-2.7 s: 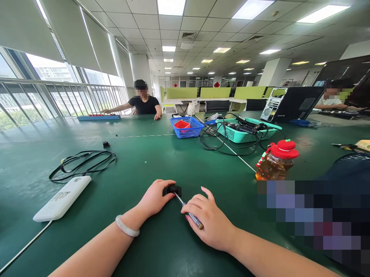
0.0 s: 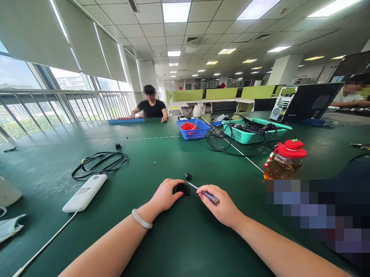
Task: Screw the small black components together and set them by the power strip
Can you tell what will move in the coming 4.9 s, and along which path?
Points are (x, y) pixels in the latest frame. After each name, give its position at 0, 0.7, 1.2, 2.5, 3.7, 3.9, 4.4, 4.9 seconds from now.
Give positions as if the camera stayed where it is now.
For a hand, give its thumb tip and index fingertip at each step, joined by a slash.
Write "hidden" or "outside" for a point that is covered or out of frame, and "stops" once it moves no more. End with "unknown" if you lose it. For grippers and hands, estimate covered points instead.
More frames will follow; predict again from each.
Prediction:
screwdriver with clear handle: (203, 193) (206, 197) (201, 193) (196, 178) (191, 178) (191, 180) (180, 189) (190, 184)
left hand: (182, 193)/(184, 183) (181, 196)/(185, 185) (183, 196)/(185, 184) (183, 196)/(186, 184) (183, 197)/(183, 184) (182, 196)/(183, 184) (178, 191)/(180, 194) (182, 195)/(182, 185)
right hand: (201, 195)/(197, 195) (202, 196)/(199, 199) (197, 188)/(198, 200) (193, 164)/(194, 181) (186, 169)/(189, 184) (185, 171)/(189, 186) (170, 185)/(179, 195) (183, 176)/(188, 189)

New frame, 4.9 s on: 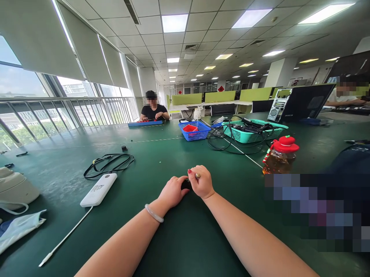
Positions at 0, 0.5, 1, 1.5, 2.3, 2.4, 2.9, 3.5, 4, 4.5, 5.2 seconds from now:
screwdriver with clear handle: (195, 177) (194, 174) (196, 172) (209, 167) (201, 169) (202, 169) (203, 169) (207, 171) (206, 171) (205, 172) (202, 172)
black plastic component housing: (186, 185) (186, 185) (187, 182) (187, 180) (186, 185) (186, 185) (184, 185) (185, 186) (186, 185) (186, 188) (136, 208)
left hand: (188, 190)/(187, 180) (188, 191)/(188, 180) (188, 187)/(190, 179) (184, 180)/(188, 174) (178, 179)/(178, 180) (183, 179)/(183, 178) (187, 185)/(188, 184) (192, 189)/(190, 184) (191, 188)/(190, 178) (193, 190)/(189, 188) (129, 227)/(133, 223)
right hand: (189, 170)/(194, 182) (188, 168)/(192, 180) (190, 165)/(193, 180) (219, 155)/(208, 165) (203, 159)/(201, 170) (203, 159)/(200, 170) (204, 158)/(202, 171) (213, 156)/(207, 169) (210, 156)/(205, 170) (207, 157)/(204, 171) (205, 158)/(202, 172)

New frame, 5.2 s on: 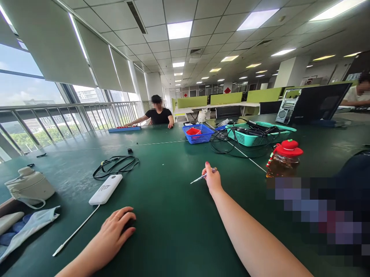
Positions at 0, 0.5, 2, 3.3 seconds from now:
black plastic component housing: (141, 209) (102, 223) (99, 220) (101, 218)
left hand: (133, 226)/(136, 222) (106, 231)/(112, 220) (101, 217)/(99, 209) (102, 219)/(100, 212)

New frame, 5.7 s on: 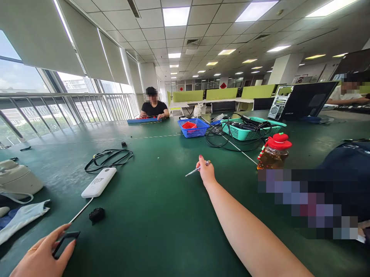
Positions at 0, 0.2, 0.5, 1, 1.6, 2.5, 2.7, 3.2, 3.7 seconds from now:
screwdriver with clear handle: (198, 169) (198, 169) (198, 169) (199, 169) (197, 169) (197, 174) (193, 184) (192, 188) (191, 192)
black plastic component housing: (97, 215) (97, 215) (99, 213) (99, 212) (113, 205) (181, 177) stops
flat black plastic cover: hidden hidden (97, 209) (97, 208) (111, 203) hidden hidden hidden hidden
right hand: (200, 155)/(197, 168) (200, 155)/(197, 168) (201, 154)/(197, 168) (200, 154)/(198, 168) (200, 155)/(197, 168) (197, 167)/(195, 176) (189, 183)/(189, 188) (187, 187)/(188, 191) (184, 190)/(188, 193)

